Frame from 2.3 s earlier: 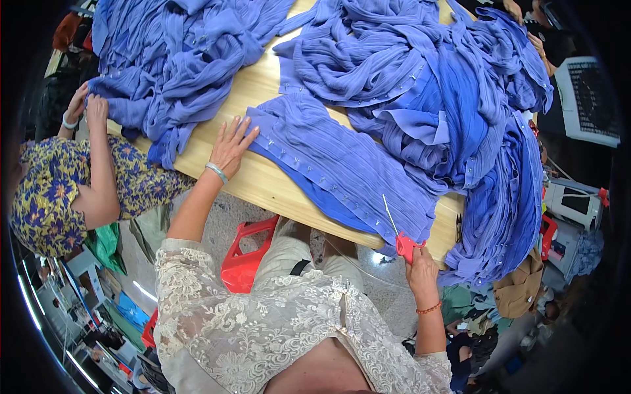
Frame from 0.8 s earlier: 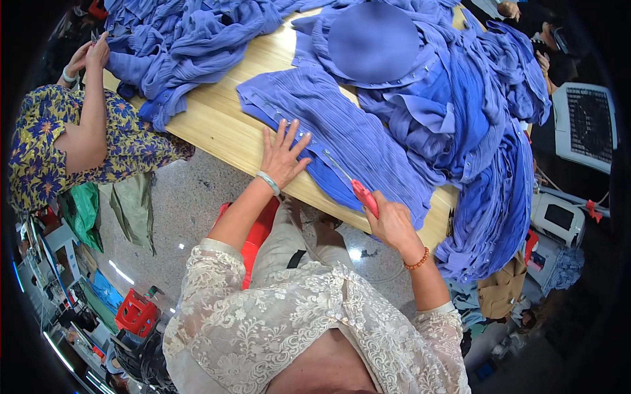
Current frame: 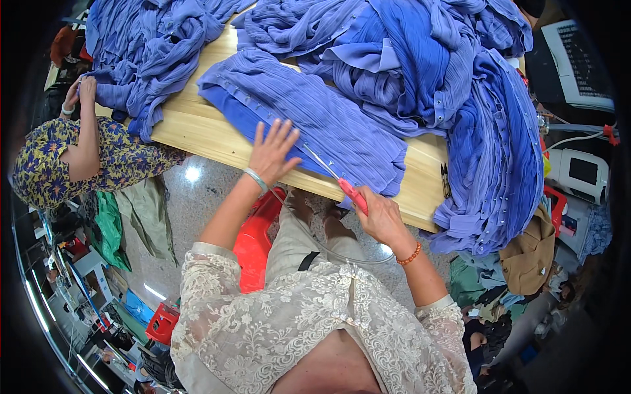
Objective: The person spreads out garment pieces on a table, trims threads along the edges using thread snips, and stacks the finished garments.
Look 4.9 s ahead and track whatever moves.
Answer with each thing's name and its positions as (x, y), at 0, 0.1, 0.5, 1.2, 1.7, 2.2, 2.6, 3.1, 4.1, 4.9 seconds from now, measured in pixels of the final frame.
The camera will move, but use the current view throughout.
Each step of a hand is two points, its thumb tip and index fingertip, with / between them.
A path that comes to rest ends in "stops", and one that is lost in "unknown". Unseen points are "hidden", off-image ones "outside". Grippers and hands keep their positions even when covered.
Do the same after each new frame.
red air blow gun: (352, 193) (354, 196) (332, 165) (381, 223) (401, 242) (413, 240) (427, 189) (436, 147) (435, 157) (423, 158)
left hand: (298, 160)/(296, 131) (308, 165)/(306, 137) (312, 167)/(310, 140) (338, 201)/(344, 173) (356, 213)/(366, 186) (359, 215)/(377, 192) (395, 268)/(408, 228) (275, 393)/(338, 384) (284, 160)/(286, 137) (270, 125)/(279, 101)
right hand: (355, 205)/(359, 194) (357, 207)/(361, 196) (340, 179)/(346, 174) (388, 234)/(388, 223) (404, 254)/(407, 245) (413, 251)/(417, 244) (416, 203)/(433, 189) (424, 146)/(448, 136) (424, 156)/(448, 146) (416, 157)/(434, 141)

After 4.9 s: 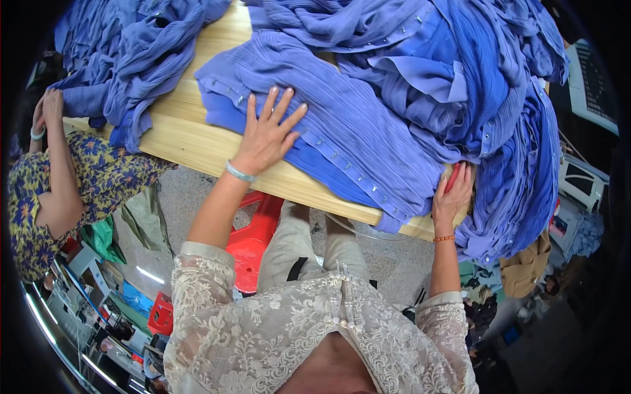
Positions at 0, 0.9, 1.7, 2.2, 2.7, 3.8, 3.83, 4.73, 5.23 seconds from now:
red air blow gun: (453, 178) (455, 177) (455, 178) (455, 179) (456, 177) (456, 175) (455, 175) (460, 172) (466, 156)
blue ribbed garment: (325, 128) (312, 139) (307, 141) (311, 142) (313, 142) (320, 138) (321, 139) (323, 143) (318, 146)
left hand: (294, 133)/(307, 106) (233, 140)/(220, 116) (232, 140)/(226, 125) (238, 135)/(240, 124) (234, 135)/(233, 128) (214, 113)/(203, 110) (212, 113)/(202, 110) (196, 110)/(192, 113) (196, 111)/(191, 115)
right hand: (445, 176)/(466, 164) (449, 177)/(467, 163) (450, 177)/(466, 163) (450, 178)/(466, 164) (451, 178)/(466, 164) (450, 178)/(468, 166) (449, 177)/(467, 165) (452, 170)/(471, 159) (458, 151)/(468, 149)

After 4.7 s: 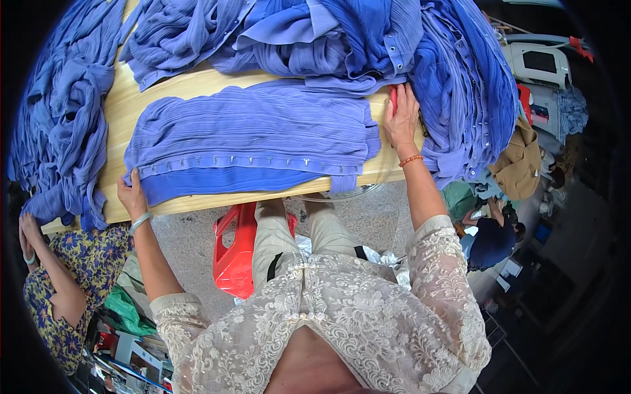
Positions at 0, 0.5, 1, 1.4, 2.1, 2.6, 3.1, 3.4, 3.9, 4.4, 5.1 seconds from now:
red air blow gun: (393, 98) (394, 80) (392, 92) (413, 102) (413, 102) (413, 102) (413, 102) (413, 102) (395, 115) (402, 91) (404, 86)
blue ribbed garment: (256, 138) (254, 142) (251, 138) (235, 157) (595, 194) (523, 72) (478, 72) stops
black thread snips: (423, 125) (423, 125) (423, 125) (423, 125) (423, 125) (423, 125) (423, 125) (387, 125) (399, 106) (404, 106) (405, 119)
left hand: (134, 168)/(133, 172) (134, 169)/(132, 174) (117, 180)/(117, 175) (74, 232)/(59, 199) unknown
right hand: (387, 101)/(400, 81) (385, 80)/(395, 73) (371, 97)/(392, 80) (277, 174)/(307, 94) (497, 246)/(479, 180) (538, 115)/(557, 95) (467, 111)/(473, 99) (388, 131)/(388, 118) (396, 112)/(398, 96) (402, 113)/(401, 94) (407, 129)/(408, 113)

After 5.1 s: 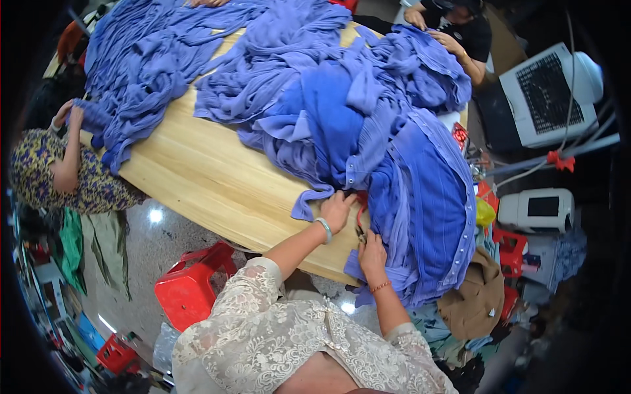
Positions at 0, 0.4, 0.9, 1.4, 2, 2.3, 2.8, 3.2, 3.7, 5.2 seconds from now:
red air blow gun: (355, 199) (352, 210) (369, 243) (393, 262) (348, 213) (305, 164) (421, 290) (381, 273) (283, 282) (272, 54)
blue ribbed garment: (330, 118) (330, 118) (330, 118) (334, 111) (288, 112) (272, 121) (247, 174) (283, 192) (279, 190) (266, 154)
left hand: (347, 208)/(355, 196) (337, 225)/(336, 212) (328, 256)/(338, 238) (333, 179)/(341, 162) (239, 169)/(254, 162) (241, 252)/(260, 253) (222, 241)/(240, 239) (229, 227)/(242, 229) (256, 264)/(267, 265) (267, 193)/(259, 189)
right hand: (362, 245)/(369, 231) (362, 241)/(372, 230) (338, 243)/(330, 243) (365, 256)/(360, 251) (324, 218)/(329, 212) (293, 188)/(294, 192) (405, 276)/(410, 264) (367, 259)/(365, 278) (267, 279)/(280, 246) (270, 81)/(293, 82)

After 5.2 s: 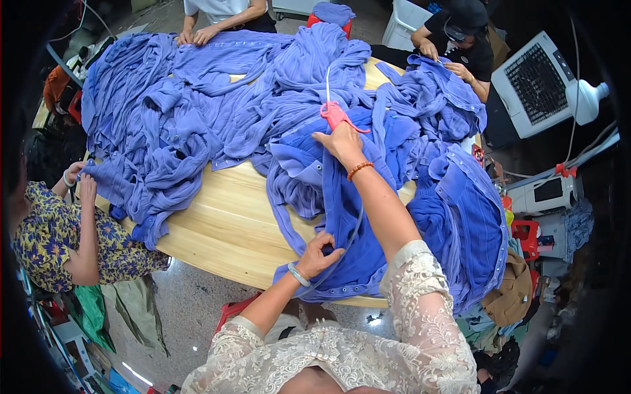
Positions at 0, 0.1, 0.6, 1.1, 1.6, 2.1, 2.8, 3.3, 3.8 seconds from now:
red air blow gun: (335, 115) (341, 117) (343, 118) (338, 118) (396, 133) (523, 233) (413, 277) (365, 291) (326, 273)
blue ribbed garment: (350, 222) (350, 222) (354, 223) (353, 221) (364, 229) (366, 254) (331, 244) (329, 240) (322, 238)
left hand: (340, 251)/(330, 248) (339, 250)/(332, 244) (336, 247)/(341, 239) (336, 254)/(344, 227) (326, 256)/(323, 228) (243, 227)/(251, 206) (263, 271)/(256, 249) (297, 272)/(288, 249) (290, 272)/(283, 248)
right hand: (319, 136)/(339, 133) (332, 135)/(343, 136) (323, 135)/(342, 137) (317, 137)/(340, 135) (376, 150)/(381, 157) (499, 229)/(502, 234) (411, 280)/(417, 277) (367, 295)/(368, 287) (330, 283)/(337, 274)

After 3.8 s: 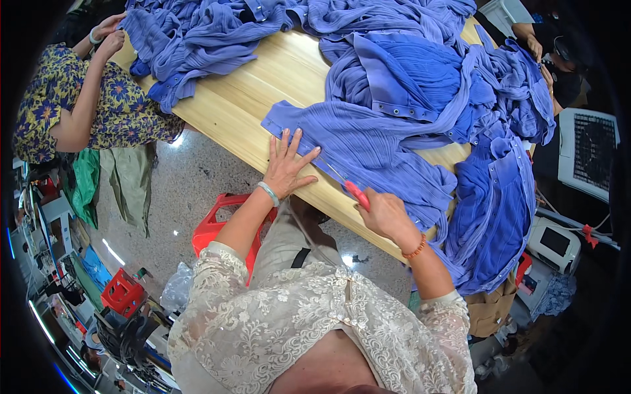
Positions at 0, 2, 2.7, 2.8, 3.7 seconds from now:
red air blow gun: (357, 194) (395, 245) (394, 245) (402, 247) (408, 179)
blue ribbed garment: (365, 156) (375, 167) (375, 168) (375, 166) (361, 155)
left hand: (315, 179)/(319, 149) (358, 209)/(368, 184) (355, 208)/(367, 184) (354, 207)/(366, 184) (327, 205)/(327, 190)
right hand: (358, 207)/(368, 200) (394, 255)/(400, 248) (394, 256)/(400, 253) (401, 259)/(406, 257) (403, 194)/(415, 179)

